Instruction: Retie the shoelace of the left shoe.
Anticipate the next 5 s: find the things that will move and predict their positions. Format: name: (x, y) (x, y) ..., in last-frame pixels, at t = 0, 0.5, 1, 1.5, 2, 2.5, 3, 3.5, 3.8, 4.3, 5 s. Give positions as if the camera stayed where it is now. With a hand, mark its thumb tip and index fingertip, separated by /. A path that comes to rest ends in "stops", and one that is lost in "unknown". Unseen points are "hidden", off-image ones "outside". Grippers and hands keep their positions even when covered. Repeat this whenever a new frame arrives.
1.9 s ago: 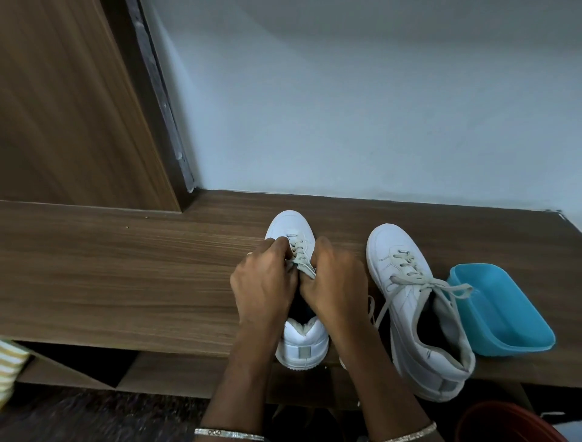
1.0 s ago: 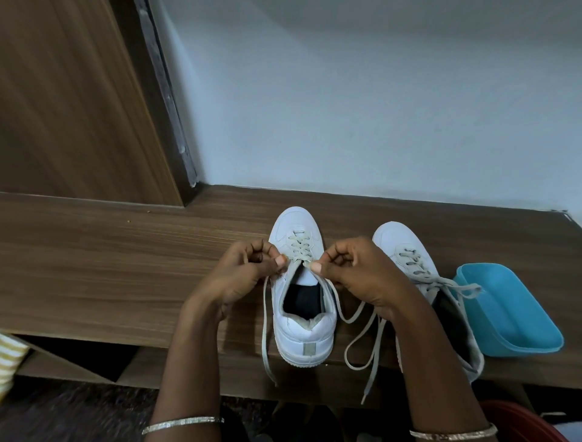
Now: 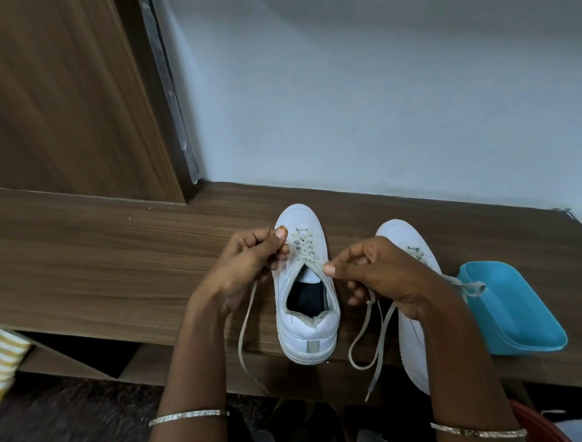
off-white shoelace: (305, 258) (307, 253) (312, 250) (310, 248) (309, 247) (309, 246) (309, 249) (309, 251) (307, 250) (307, 248) (306, 256)
left hand: (287, 229)/(288, 253) (297, 224)/(307, 233) (300, 234)/(316, 230) (307, 239)/(303, 231) (313, 241)/(313, 233) (310, 240)/(300, 240) (311, 247)/(313, 232) (305, 238)/(301, 244) (302, 235)/(297, 254) (297, 238)/(306, 242) (265, 244)/(262, 235)
right hand: (324, 267)/(331, 277) (339, 218)/(322, 224) (335, 211)/(326, 220) (319, 230)/(313, 223) (313, 237)/(308, 234) (318, 230)/(307, 235) (316, 234)/(318, 230) (315, 250)/(321, 234) (316, 253)/(316, 245) (317, 239)/(311, 246) (347, 249)/(353, 273)

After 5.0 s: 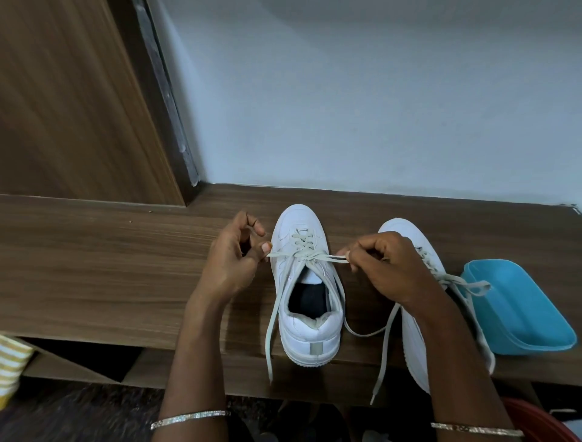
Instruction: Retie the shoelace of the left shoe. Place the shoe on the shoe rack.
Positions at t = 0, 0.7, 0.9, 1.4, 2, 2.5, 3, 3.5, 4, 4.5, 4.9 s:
white sneaker: (307, 285) (307, 285) (307, 285) (307, 285) (307, 285) (307, 285) (307, 285) (307, 285) (307, 290) (306, 280) (321, 281)
white sneaker: (435, 301) (435, 301) (435, 301) (435, 301) (435, 301) (435, 301) (435, 301) (435, 301) (435, 301) (455, 312) (415, 305)
off-white shoelace: (306, 256) (304, 259) (307, 257) (308, 259) (306, 256) (305, 257) (306, 256) (307, 260) (312, 269) (308, 259) (326, 262)
left hand: (265, 244)/(262, 235) (263, 248)/(254, 239) (264, 239)/(258, 251) (297, 264)/(290, 266) (279, 231)/(276, 238) (268, 233)/(277, 252) (271, 257)/(269, 284) (270, 287)/(258, 329) (344, 352)/(330, 323) (332, 336)/(326, 302) (344, 339)/(342, 306)
right hand: (348, 248)/(355, 273) (345, 260)/(346, 276) (341, 251)/(348, 259) (337, 262)/(342, 258) (336, 235)/(337, 234) (328, 290)/(321, 293) (353, 279)/(353, 281) (362, 325)/(362, 325) (438, 357)/(429, 345) (430, 358)/(433, 325) (398, 339)/(394, 324)

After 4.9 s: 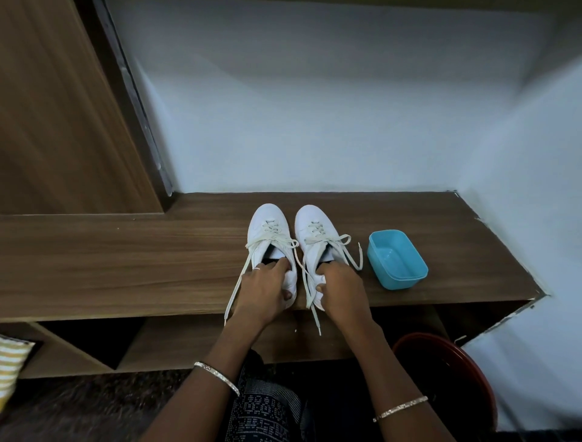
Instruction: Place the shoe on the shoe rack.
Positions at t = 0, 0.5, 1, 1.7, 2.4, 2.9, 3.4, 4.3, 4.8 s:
white sneaker: (272, 254) (278, 229) (287, 192) (403, 136) outside outside outside outside outside
white sneaker: (321, 254) (315, 220) (333, 169) (573, 62) outside outside outside outside outside
off-white shoelace: (272, 239) (278, 210) (289, 162) (459, 55) outside outside outside outside outside
left hand: (287, 289)/(285, 267) (291, 257)/(289, 242) (306, 213)/(306, 192) (465, 107)/(467, 100) outside outside outside (560, 413)/(537, 413) (388, 235)/(388, 232)
right hand: (320, 283)/(319, 274) (305, 250)/(306, 246) (322, 206)/(321, 201) (487, 109)/(492, 115) outside outside outside outside (426, 291)/(427, 293)

